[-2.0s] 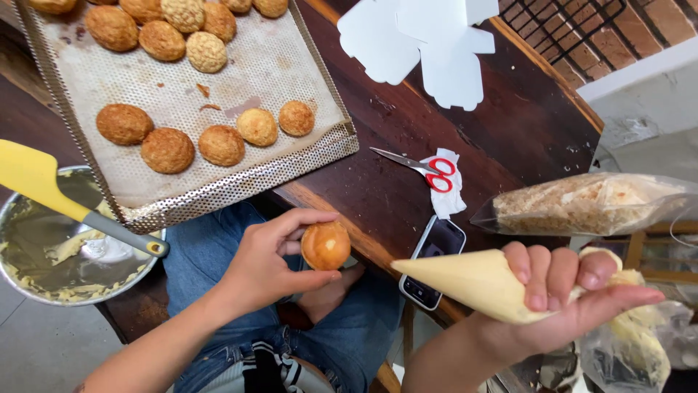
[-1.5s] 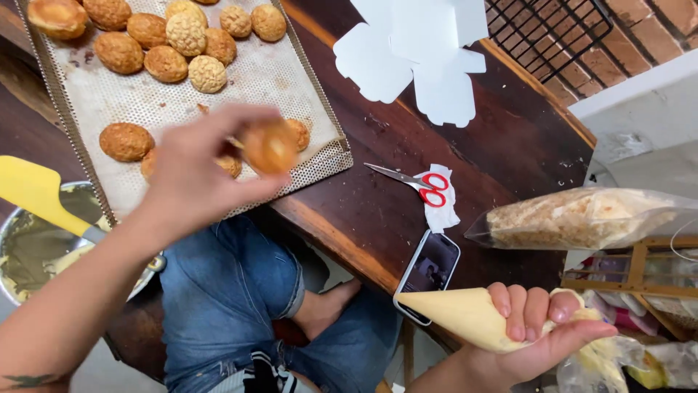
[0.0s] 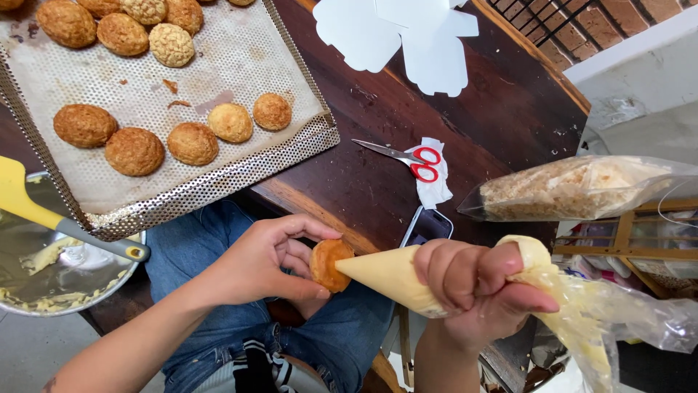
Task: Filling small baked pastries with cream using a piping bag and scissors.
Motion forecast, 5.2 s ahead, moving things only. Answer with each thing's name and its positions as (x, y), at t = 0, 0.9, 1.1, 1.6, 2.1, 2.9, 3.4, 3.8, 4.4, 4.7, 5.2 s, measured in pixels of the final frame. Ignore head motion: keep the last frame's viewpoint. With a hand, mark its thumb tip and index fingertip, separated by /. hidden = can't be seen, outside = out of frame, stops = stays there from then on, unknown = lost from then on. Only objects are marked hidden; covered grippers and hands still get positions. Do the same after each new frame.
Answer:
piping bag of yellow cream: (406, 276) (448, 293) (448, 313) (406, 278) (332, 272) (330, 271) (406, 258) (417, 269) (419, 266) (412, 248) (426, 264)
red-handled scissors: (407, 157) (407, 157) (407, 157) (407, 157) (407, 157) (407, 157) (407, 157) (407, 157) (413, 162) (401, 197) (439, 229)
small golden pastry puff: (330, 264) (265, 127) (242, 83) stops
large golden pastry puff: (9, 3) (9, 3) (9, 3) (9, 3) (9, 3) (9, 3) (9, 3) (9, 3) (9, 3) (9, 3) (46, 31)
left hand: (320, 294)/(338, 240) (270, 162)/(263, 112) (238, 94)/(250, 65) (340, 175)/(330, 95) (355, 188)/(359, 223) (411, 137)/(410, 139) (407, 228)/(398, 223) (434, 234)/(429, 202) (383, 176)/(389, 162) (364, 214)/(377, 197) (84, 61)/(30, 4)
right hand: (559, 302)/(490, 287) (596, 314)/(529, 314) (570, 332)/(517, 332) (448, 266)/(468, 229) (362, 300)/(310, 258) (349, 242)/(297, 268) (410, 251)/(412, 195) (459, 264)/(438, 251) (471, 248)/(447, 243) (471, 227)/(440, 218) (462, 226)/(448, 236)

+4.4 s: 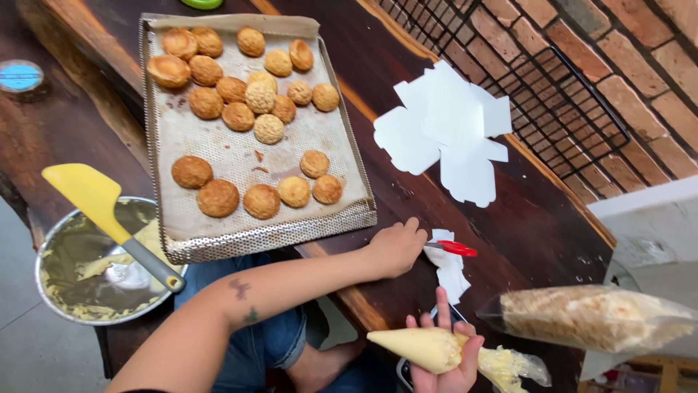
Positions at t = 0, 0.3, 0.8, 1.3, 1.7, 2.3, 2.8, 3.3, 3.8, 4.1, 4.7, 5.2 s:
piping bag of yellow cream: (431, 348) (427, 326) (436, 351) (435, 365) (433, 377) (417, 377) (421, 383) (423, 371) (401, 358) (408, 356) (408, 374) (472, 324)
red-handled scissors: (438, 246) (423, 269) (451, 313) (456, 320) (430, 297) (432, 296) (429, 296) (429, 286) (426, 274) (423, 281) (424, 278) (447, 253)
large golden pastry puff: (169, 71) (169, 71) (193, 95) (219, 120) (306, 264) (321, 282) (315, 307) (321, 312) (326, 284) (327, 288) (294, 264) (307, 270)
left hand: (409, 253)/(415, 241) (388, 281)/(402, 268) (204, 117)/(186, 77) (211, 138)/(217, 95) (299, 299)/(312, 241) (305, 314)/(330, 256) (294, 328)/(332, 287) (301, 332)/(339, 296) (325, 302)/(322, 282) (326, 324)/(330, 262) (319, 279)/(272, 264) (346, 390)/(280, 340)
right hand: (485, 341)/(461, 330) (486, 317)/(458, 302) (477, 319)/(462, 325) (509, 347)/(491, 340) outside/(474, 391) outside outside outside/(456, 378) (451, 373)/(431, 319) (449, 386)/(426, 339) (484, 385)/(458, 329) (539, 317)/(508, 294)

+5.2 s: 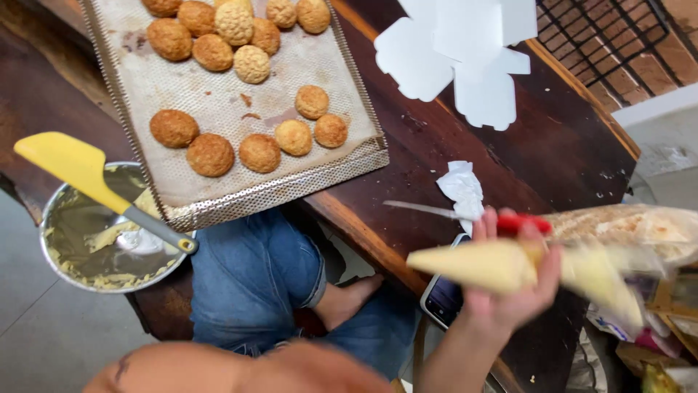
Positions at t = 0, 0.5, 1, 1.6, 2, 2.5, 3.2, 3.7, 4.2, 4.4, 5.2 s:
piping bag of yellow cream: (487, 265) (475, 203) (465, 191) (432, 268) (425, 267) (425, 276) (425, 277) (423, 275) (421, 273) (421, 269) (415, 276)
red-handled scissors: (478, 217) (432, 171) (429, 158) stops
large golden pastry puff: (303, 238) (318, 243) (333, 249) (346, 264) (351, 265) (354, 273) (356, 273) (353, 272) (351, 271) (350, 270) (352, 276)
left hand: (363, 361)/(282, 327) outside/(324, 385) (355, 282)/(323, 225) (363, 297)/(343, 235) (366, 302)/(351, 238) (368, 308)/(356, 244) (370, 309)/(359, 245) (368, 309)/(357, 245) (366, 307)/(355, 244) (365, 307)/(354, 243) (364, 315)/(357, 251)
right hand: (562, 252)/(527, 231) (510, 164)/(484, 170) (495, 155)/(481, 166) (530, 255)/(474, 270) (513, 245)/(463, 264) (533, 242)/(474, 274) (539, 247)/(476, 279) (531, 243)/(473, 275) (526, 235)/(469, 270) (527, 232)/(471, 265) (524, 244)/(471, 270)

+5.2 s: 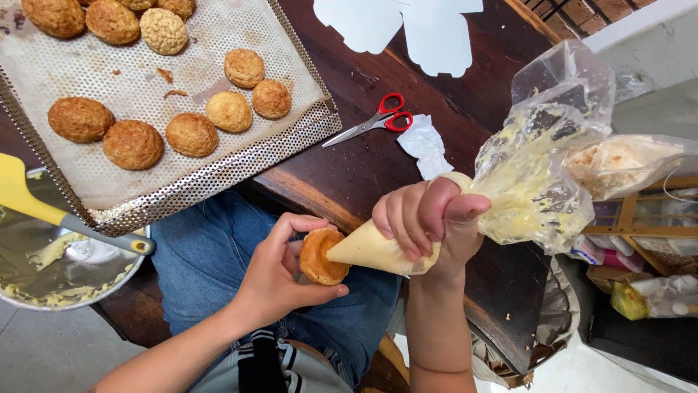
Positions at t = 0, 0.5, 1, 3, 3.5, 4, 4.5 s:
piping bag of yellow cream: (384, 249) (477, 248) (469, 283) hidden hidden (473, 222) (442, 249)
large golden pastry puff: (324, 255) (301, 243) (172, 98) (235, 124) (234, 124) (189, 115) (189, 115)
left hand: (341, 292)/(326, 228) (314, 281)/(292, 213) (174, 117)/(165, 71) (250, 146)/(223, 117) (247, 142)/(231, 108) (59, 181)/(50, 147) (116, 320)/(114, 287)
right hand: (492, 201)/(443, 234) (625, 226)/(568, 255) (587, 269)/(535, 293) unknown

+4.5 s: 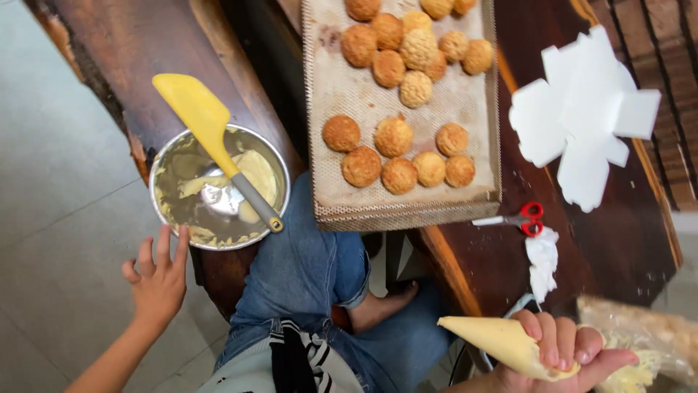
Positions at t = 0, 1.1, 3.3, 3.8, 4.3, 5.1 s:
piping bag of yellow cream: (504, 341) outside hidden hidden (431, 309) (507, 312)
red-handled scissors: (518, 221) (518, 221) (542, 257) (506, 300) (490, 319) (568, 318)
small golden pastry puff: (464, 4) (464, 4) (464, 4) (443, 13) (556, 165) (518, 256)
left hand: (168, 258)/(182, 228) (416, 283)/(434, 265) (515, 275)/(532, 277) (412, 40)/outside (475, 178)/(493, 134) (448, 276)/(464, 235)
right hand: (627, 358)/(571, 372) outside unknown

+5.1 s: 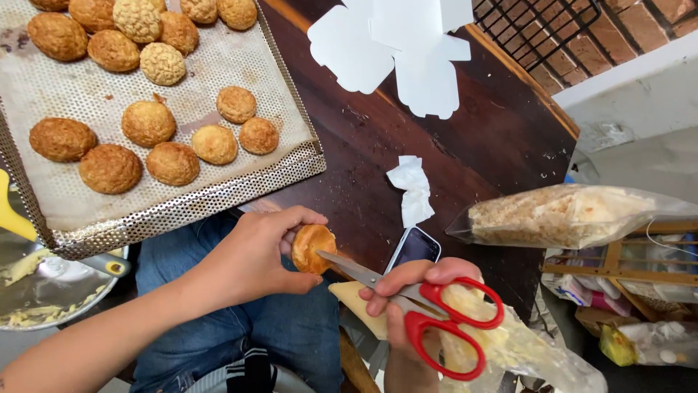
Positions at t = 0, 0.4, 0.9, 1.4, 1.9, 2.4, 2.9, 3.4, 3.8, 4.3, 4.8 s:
piping bag of yellow cream: (369, 308) (448, 306) (464, 309) (465, 295) (450, 271) (448, 257) (436, 252) (423, 242) (435, 268) (429, 263) (429, 261)
red-handled scissors: (409, 297) (396, 308) (411, 302) (407, 298) (404, 309) (396, 279) (387, 280) (371, 250) (384, 254) (373, 249) (381, 255)
small golden pastry puff: (313, 248) (300, 285) (301, 272) (304, 286) (299, 331) (300, 291) (300, 295) (306, 266) (302, 255) (303, 249) (309, 263)
left hand: (316, 283)/(325, 226) (302, 314)/(323, 259) (295, 306)/(321, 256) (294, 315)/(328, 268) (276, 353)/(327, 328) (281, 324)/(323, 283) (282, 328)/(325, 292) (301, 308)/(322, 256) (305, 291)/(310, 233) (317, 280)/(307, 227) (298, 297)/(314, 224)
right hand: (388, 300)/(438, 269) (376, 306)/(410, 271) (398, 314)/(430, 275) (390, 308)/(420, 269) (391, 332)/(401, 291) (374, 290)/(395, 252) (366, 296)/(387, 254) (350, 270)/(368, 228) (357, 269)/(386, 231) (346, 262)/(377, 229) (359, 265)/(385, 230)

